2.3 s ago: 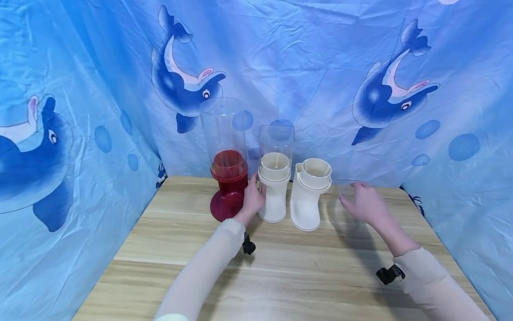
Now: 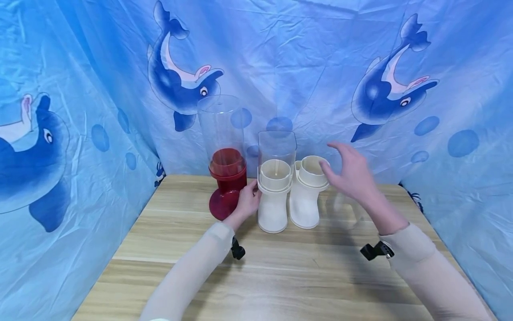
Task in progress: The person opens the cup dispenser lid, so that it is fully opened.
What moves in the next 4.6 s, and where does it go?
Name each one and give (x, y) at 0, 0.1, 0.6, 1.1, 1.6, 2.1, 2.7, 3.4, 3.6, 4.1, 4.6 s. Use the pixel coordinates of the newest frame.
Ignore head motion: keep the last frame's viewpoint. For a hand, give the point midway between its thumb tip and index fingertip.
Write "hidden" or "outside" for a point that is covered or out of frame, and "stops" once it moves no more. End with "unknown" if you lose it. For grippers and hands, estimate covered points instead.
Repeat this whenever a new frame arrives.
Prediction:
white cup dispenser base: (273, 193) (273, 193) (273, 194) (275, 195) (278, 206) (283, 220) (284, 234) (285, 240) stops
clear D-shaped dispenser lid: (277, 158) (277, 158) (276, 158) (278, 157) (283, 166) (289, 179) (292, 193) (291, 202) stops
left hand: (259, 185) (259, 185) (259, 186) (260, 185) (260, 193) (264, 207) (265, 220) (265, 225) (265, 226) (267, 227) (270, 227)
right hand: (321, 153) (311, 148) (279, 151) (280, 152) (287, 164) (295, 179) (295, 195) (295, 206) stops

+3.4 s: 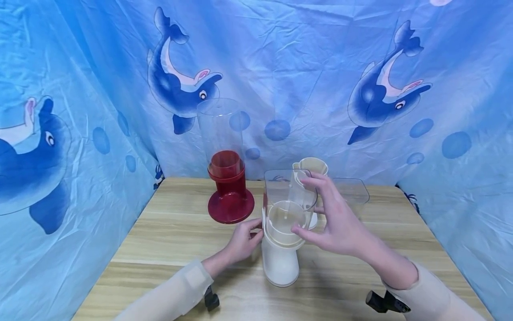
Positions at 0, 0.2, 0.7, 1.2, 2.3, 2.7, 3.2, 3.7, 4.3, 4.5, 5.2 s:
white cup dispenser base: (283, 241) (283, 241) (284, 241) (285, 242) (285, 241) (287, 241) (289, 240) (291, 236) stops
clear D-shaped dispenser lid: (289, 202) (290, 202) (289, 204) (290, 204) (292, 203) (293, 202) (295, 202) stops
left hand: (263, 226) (263, 227) (265, 228) (268, 228) (266, 229) (269, 231) (268, 234) (266, 233) (273, 225) (273, 227) (274, 232)
right hand: (293, 207) (294, 207) (293, 209) (295, 207) (300, 209) (301, 211) (304, 212) stops

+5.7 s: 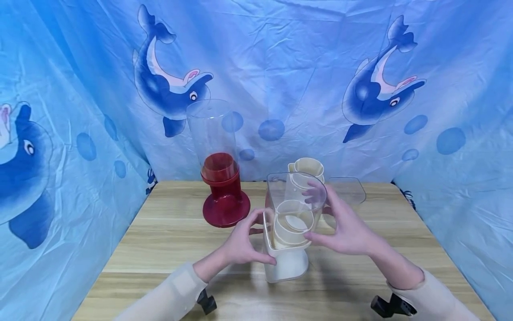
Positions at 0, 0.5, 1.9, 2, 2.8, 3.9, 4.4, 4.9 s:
right hand: (302, 209) (290, 194) (279, 201) (280, 200) (290, 212) (291, 206) (294, 208) (298, 202)

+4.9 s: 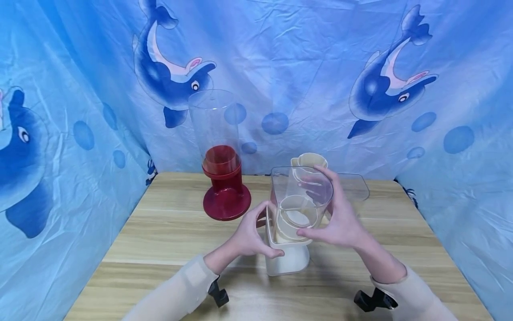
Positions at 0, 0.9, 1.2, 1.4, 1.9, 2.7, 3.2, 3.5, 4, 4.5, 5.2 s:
clear D-shaped dispenser lid: (300, 200) (299, 198) (298, 199) (299, 198) (298, 198) (298, 199) (297, 200) (298, 201) (302, 198) (299, 199) (306, 180)
right hand: (302, 200) (300, 194) (299, 199) (298, 198) (297, 196) (273, 187) (272, 195) (274, 198) (279, 193) (275, 193) (286, 159)

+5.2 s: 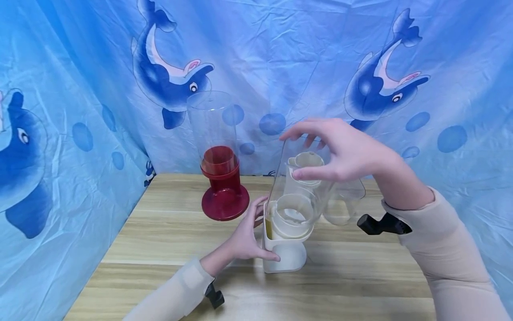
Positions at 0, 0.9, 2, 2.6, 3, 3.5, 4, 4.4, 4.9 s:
white cup dispenser base: (289, 232) (282, 231) (274, 227) (268, 210) (266, 196) (266, 190) stops
clear D-shaped dispenser lid: (303, 177) (343, 171) (356, 176) (378, 171) (398, 167) (408, 173) (402, 179) (388, 187) (382, 193)
left hand: (270, 226) (258, 224) (254, 215) (251, 197) (249, 187) (251, 181) stops
right hand: (283, 156) (323, 140) (336, 146) (367, 138) (396, 133) (411, 136) (400, 151) (389, 162) (379, 170)

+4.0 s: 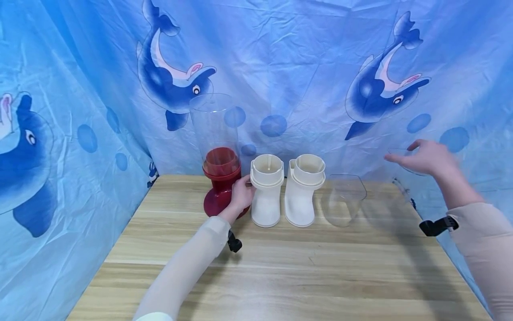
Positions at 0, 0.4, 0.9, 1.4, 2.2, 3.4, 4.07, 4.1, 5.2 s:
clear D-shaped dispenser lid: (401, 181) (388, 189) (382, 194) (379, 198) stops
left hand: (252, 181) (252, 181) (252, 180) (252, 181) (253, 180) (207, 193) (211, 181) stops
right hand: (401, 153) (391, 164) (380, 172) (377, 175) (376, 177) (298, 133) (240, 128) (239, 128) (220, 137)

